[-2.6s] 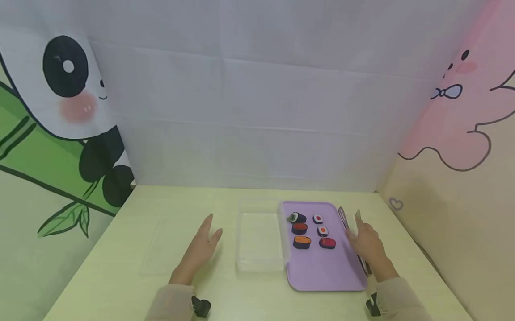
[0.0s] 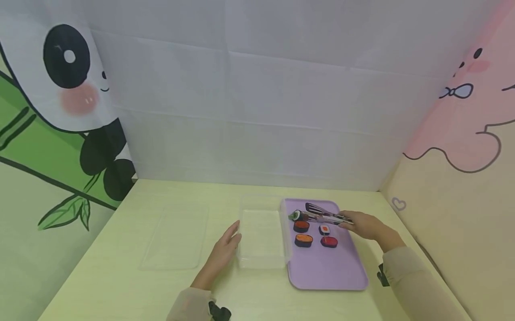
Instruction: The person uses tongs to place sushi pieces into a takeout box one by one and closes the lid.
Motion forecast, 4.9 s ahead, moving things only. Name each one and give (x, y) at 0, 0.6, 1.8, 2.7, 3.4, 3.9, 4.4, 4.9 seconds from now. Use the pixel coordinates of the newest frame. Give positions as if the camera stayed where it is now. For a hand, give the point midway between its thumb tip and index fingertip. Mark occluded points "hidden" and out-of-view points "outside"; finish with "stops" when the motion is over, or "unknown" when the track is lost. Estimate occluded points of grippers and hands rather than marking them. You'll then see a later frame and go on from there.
metal tongs: (330, 217) (321, 213) (277, 213) (286, 208) (329, 224) (326, 231) (328, 221) (299, 218)
cone hand roll sushi with green filling: (299, 215) (298, 213) (251, 216) (249, 221) stops
dark red roe gunkan sushi: (302, 226) (302, 226) (302, 226) (302, 226) (302, 226) (300, 233) (301, 221) (271, 219)
right hand: (329, 220) (323, 215) (280, 213) (288, 211) (330, 227) (327, 233) (331, 224) (303, 221)

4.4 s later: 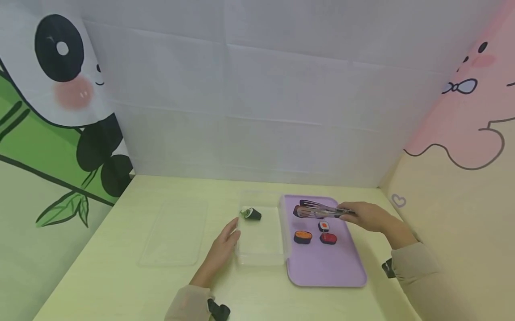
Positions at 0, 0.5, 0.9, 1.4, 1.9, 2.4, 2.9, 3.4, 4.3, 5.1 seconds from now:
metal tongs: (327, 210) (300, 208) (280, 214) (280, 212) (315, 210) (329, 227) (327, 232) (318, 209) (271, 216) (314, 201)
dark red roe gunkan sushi: (301, 211) (272, 210) (259, 221) (249, 237) stops
orange roe gunkan sushi: (303, 237) (303, 237) (303, 237) (303, 237) (303, 237) (303, 237) (304, 236) (290, 212) (251, 222) (253, 224)
right hand: (330, 214) (303, 211) (285, 217) (285, 216) (318, 215) (332, 229) (330, 233) (321, 213) (276, 217) (318, 205)

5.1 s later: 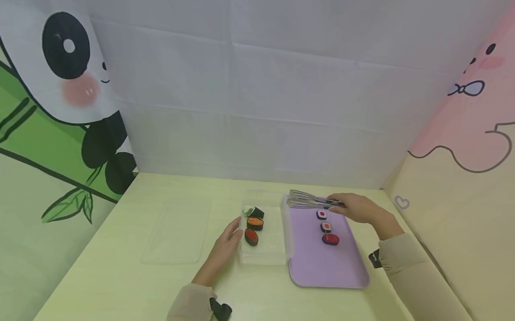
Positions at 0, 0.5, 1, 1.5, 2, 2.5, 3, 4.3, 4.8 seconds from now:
metal tongs: (317, 202) (349, 211) (343, 214) (330, 204) (303, 197) (302, 198) (321, 198) (347, 222) (327, 209)
maki roll with red center: (322, 214) (322, 214) (321, 213) (307, 202) (280, 199) (278, 204) (277, 214) stops
maki roll with orange center: (326, 227) (326, 227) (326, 227) (326, 227) (326, 227) (326, 227) (326, 227) (323, 221) (301, 208)
right hand: (321, 205) (349, 215) (343, 219) (333, 206) (308, 199) (305, 200) (324, 201) (349, 225) (331, 211)

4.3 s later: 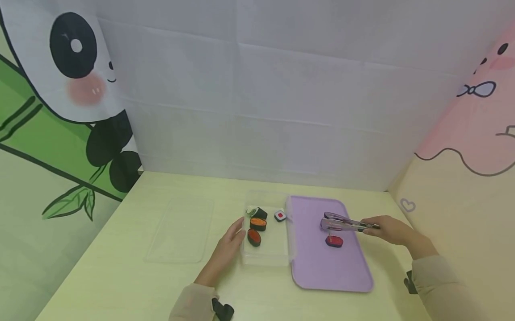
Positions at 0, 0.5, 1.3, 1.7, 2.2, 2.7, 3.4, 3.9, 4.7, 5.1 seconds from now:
metal tongs: (352, 225) (330, 211) (307, 212) (312, 211) (346, 221) (360, 237) (356, 238) (339, 223) (309, 228) (309, 224)
maki roll with orange center: (327, 224) (304, 210) (281, 215) (279, 226) stops
bright red topped sushi: (334, 242) (334, 242) (334, 242) (334, 242) (334, 242) (334, 242) (328, 237) (309, 221) (280, 230) (275, 242)
right hand: (353, 228) (335, 214) (311, 215) (317, 212) (348, 223) (361, 240) (358, 240) (341, 226) (311, 229) (313, 227)

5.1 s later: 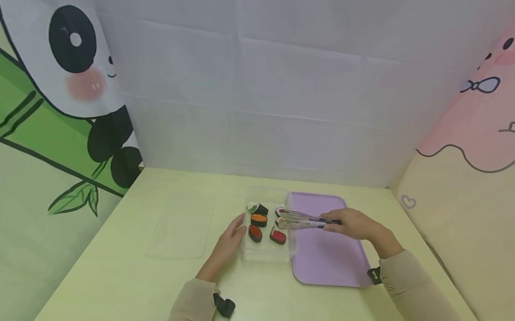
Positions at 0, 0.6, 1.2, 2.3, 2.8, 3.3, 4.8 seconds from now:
metal tongs: (311, 220) (334, 208) (351, 210) (369, 229) (369, 231) hidden (372, 233)
left hand: (238, 219) (238, 219) (238, 219) (238, 218) (238, 219) (232, 216) (165, 211)
right hand: (314, 223) (331, 214) (346, 219) (364, 230) (363, 232) unknown

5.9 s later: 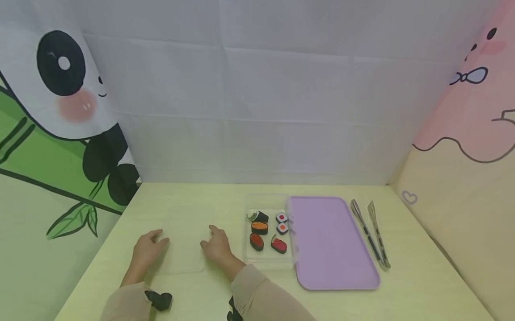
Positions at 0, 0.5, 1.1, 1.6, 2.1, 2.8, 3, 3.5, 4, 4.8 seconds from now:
clear plastic lid: (184, 239) (187, 242) (201, 236) (234, 214) (265, 208) (274, 185) (273, 190) (274, 207) (270, 219) (269, 227)
left hand: (157, 233) (160, 235) (176, 221) (206, 208) (235, 201) (244, 193) (242, 194) (243, 198) (241, 208) (241, 220)
right hand: (199, 232) (201, 231) (218, 215) (249, 204) (281, 200) (291, 195) (294, 197) (292, 200) (287, 210) (284, 222)

